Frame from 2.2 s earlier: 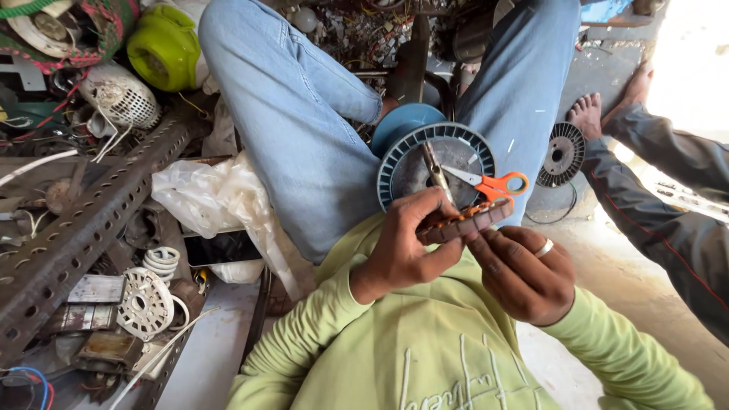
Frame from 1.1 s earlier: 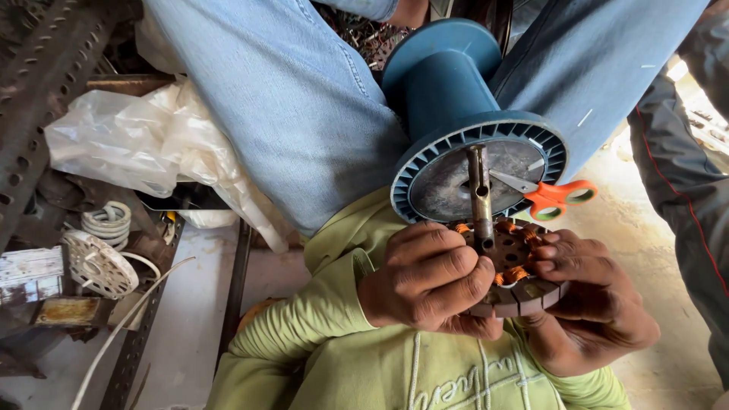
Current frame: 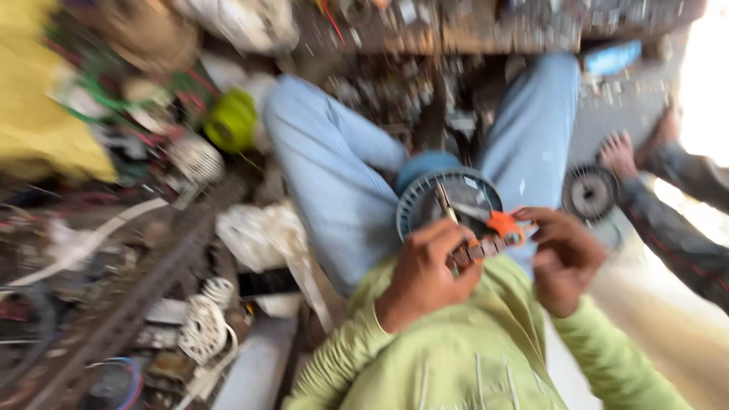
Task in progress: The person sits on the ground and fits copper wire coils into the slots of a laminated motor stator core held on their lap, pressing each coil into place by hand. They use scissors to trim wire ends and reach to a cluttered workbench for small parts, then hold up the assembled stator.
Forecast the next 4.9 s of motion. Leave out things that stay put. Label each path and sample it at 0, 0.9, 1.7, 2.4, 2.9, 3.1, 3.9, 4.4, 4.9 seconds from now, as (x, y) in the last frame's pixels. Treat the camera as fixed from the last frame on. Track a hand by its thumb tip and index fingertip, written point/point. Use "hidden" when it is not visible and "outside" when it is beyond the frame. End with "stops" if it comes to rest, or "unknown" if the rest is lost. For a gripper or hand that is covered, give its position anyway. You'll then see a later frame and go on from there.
round motor stator with copper coils and steel shaft: (480, 248) (461, 263) (466, 272) stops
orange-handled scissors: (499, 223) (499, 223) (499, 223) (489, 241) (493, 232) (522, 235) (485, 319) (493, 327) (493, 323)
small white piece of insulation paper: hidden hidden (495, 268) (423, 309) (423, 302) (428, 303) (488, 323) (498, 330) (496, 324)
left hand: (476, 256)/(470, 239) (478, 297)/(460, 260) (466, 307)/(451, 271) (425, 311)/(414, 314) (420, 304)/(415, 297) (425, 305)/(421, 296) (482, 324)/(484, 318) (490, 329)/(493, 322) (487, 325)/(490, 315)
right hand: (522, 241)/(530, 232) (407, 59)/(413, 38) (507, 265)/(508, 261) (509, 277)/(520, 251) (492, 255)/(497, 231) (516, 260)/(517, 235) (488, 368)/(485, 318) (493, 375)/(488, 324) (496, 355)/(491, 318)

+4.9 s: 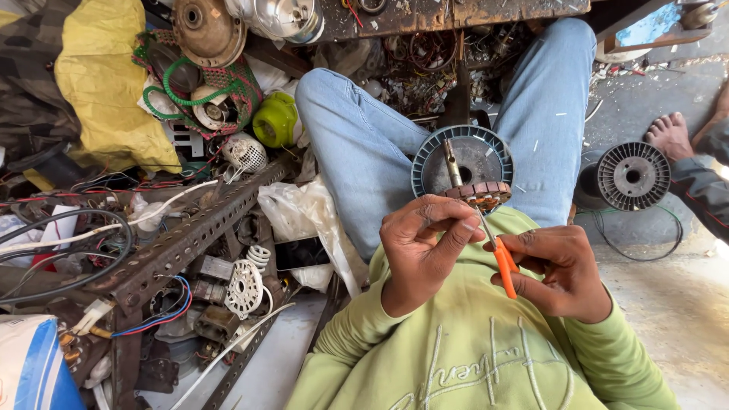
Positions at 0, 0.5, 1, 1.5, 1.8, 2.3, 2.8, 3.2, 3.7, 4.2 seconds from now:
orange-handled scissors: (499, 248) (498, 254) (495, 260) (494, 262) (494, 265) (539, 198) (497, 170) (499, 160) stops
small white piece of insulation paper: (477, 218) (467, 222) (470, 229) (473, 232) (474, 232) (457, 233) (439, 225) (490, 246) (487, 235) (487, 242)
left hand: (470, 220)/(471, 209) (459, 225)/(450, 214) (464, 232)/(449, 226) (468, 235)/(450, 230) (469, 234)/(452, 235) (452, 232)/(439, 218) (433, 223)/(430, 216) (480, 244)/(470, 229) (485, 243)/(476, 237) (479, 244)/(475, 241)
right hand: (503, 276)/(495, 242) (518, 285)/(503, 240) (520, 293)/(499, 246) (521, 297)/(498, 251) (523, 299)/(497, 252) (545, 233)/(545, 204) (515, 183)/(516, 170) (510, 245)/(498, 238) (500, 245)/(497, 236) (498, 242)/(492, 236)

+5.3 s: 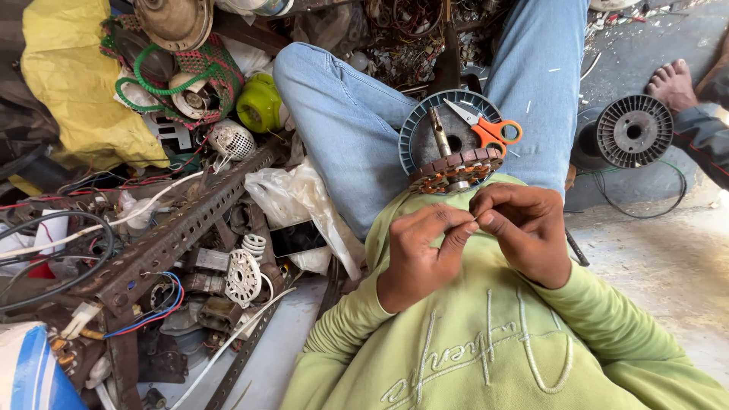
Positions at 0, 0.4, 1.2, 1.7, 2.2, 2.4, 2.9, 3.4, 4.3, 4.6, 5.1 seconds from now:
round motor stator with copper coils and steel shaft: (457, 171) (457, 171) (457, 171) (457, 171) (445, 158) (438, 156) (420, 153) (420, 153) (450, 160) (459, 165) (459, 165)
small white piece of insulation paper: (475, 220) (465, 212) (471, 211) (475, 202) (480, 179) (475, 175) (502, 118) (448, 128) stops
left hand: (472, 219)/(467, 216) (454, 209)/(457, 200) (460, 206)/(458, 206) (451, 196)/(447, 189) (436, 173)/(409, 148) (430, 168)/(415, 155) (400, 160)/(400, 163) (431, 202)/(432, 198) (420, 184)/(412, 174) (433, 191)/(433, 188) (440, 198)/(445, 187)
right hand: (480, 218)/(478, 214) (477, 217)/(475, 211) (478, 215)/(476, 206) (475, 206)/(479, 195) (468, 165)/(462, 163) (464, 160)/(461, 158) (494, 106)/(495, 104) (449, 98)/(446, 93) (450, 193)/(462, 186) (456, 216)/(467, 211) (482, 219)/(485, 222)

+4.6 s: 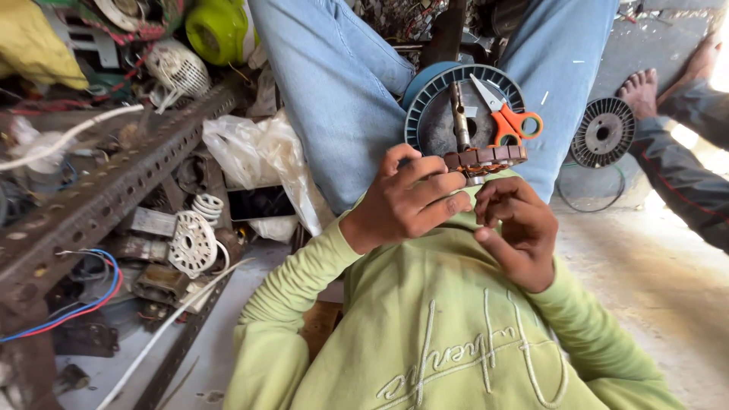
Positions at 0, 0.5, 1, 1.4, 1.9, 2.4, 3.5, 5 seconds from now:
round motor stator with copper coils and steel shaft: (478, 159) (478, 159) (478, 159) (478, 159) (473, 174) stops
left hand: (458, 201)/(461, 200) (464, 211)/(476, 202) (481, 227)/(484, 214) (468, 208)/(487, 201) (469, 200)/(485, 193) (475, 202)/(489, 202) stops
right hand: (474, 231)/(486, 227) (497, 237)/(499, 239) (493, 236)/(490, 240) (505, 240)/(513, 235) (494, 245)/(503, 242) (491, 249)/(522, 192) (520, 272)/(520, 192) (503, 271)/(500, 208)

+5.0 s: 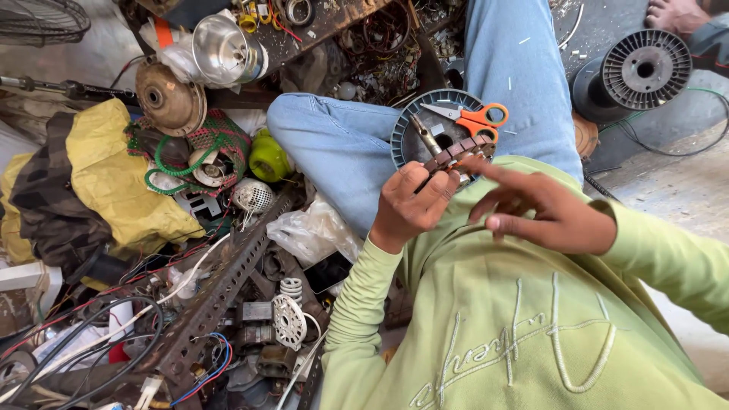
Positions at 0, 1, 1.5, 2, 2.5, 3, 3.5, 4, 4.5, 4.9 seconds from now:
round motor stator with copper coils and steel shaft: (457, 157) (448, 166) (447, 161) (450, 159) (457, 158) (462, 156) (460, 162) (459, 162) (447, 164) (432, 160)
left hand: (448, 177)/(453, 170) (441, 181)/(447, 175) (440, 185)/(444, 176) (445, 182)/(440, 175) (443, 174)/(434, 170) (446, 186)/(459, 174) (428, 177)/(434, 172) (439, 175)/(434, 171) (414, 148)/(423, 144) (411, 140)/(424, 154)
right hand: (490, 223)/(464, 172) (536, 151)/(549, 131) (459, 190)/(452, 183) (460, 189)/(462, 185) (468, 184)/(485, 191) (474, 185)/(480, 188) (474, 189)/(484, 191) (463, 188)/(476, 189) (449, 178)/(459, 177) (441, 177)/(447, 176)

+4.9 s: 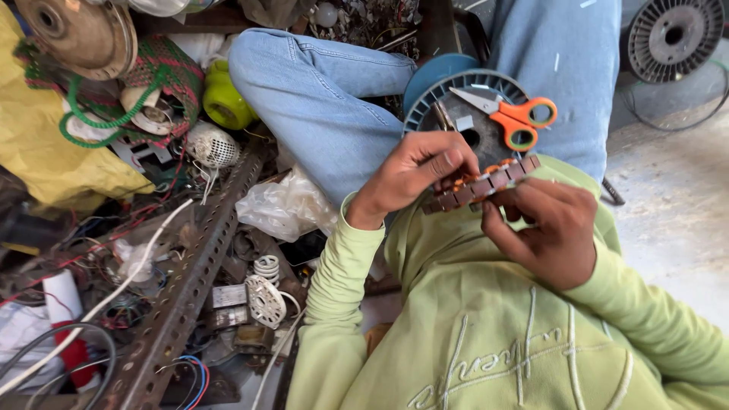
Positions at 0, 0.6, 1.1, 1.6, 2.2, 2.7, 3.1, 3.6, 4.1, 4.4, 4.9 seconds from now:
round motor stator with copper coils and steel shaft: (482, 186) (455, 176) (455, 179) (455, 176) (460, 179) (469, 182) (496, 200) (523, 217) (531, 220) (535, 220) (524, 216)
left hand: (461, 159)/(469, 171) (436, 167)/(452, 157) (424, 164)/(437, 151) (421, 166)/(432, 153) (427, 162)/(432, 159) (473, 236)/(489, 223) (508, 252)/(502, 246) (491, 232)/(480, 215) (500, 237)/(490, 218) (504, 240)/(495, 219) (493, 236)/(487, 214)
right hand: (488, 208)/(498, 209) (476, 197)/(478, 190) (484, 209)/(490, 201) (481, 214)/(473, 198) (487, 227)/(487, 224) (495, 239)/(499, 235) (511, 259)/(515, 253) (530, 240)/(550, 258) (534, 237)/(558, 259) (531, 242)/(550, 265) (519, 237)/(530, 239)

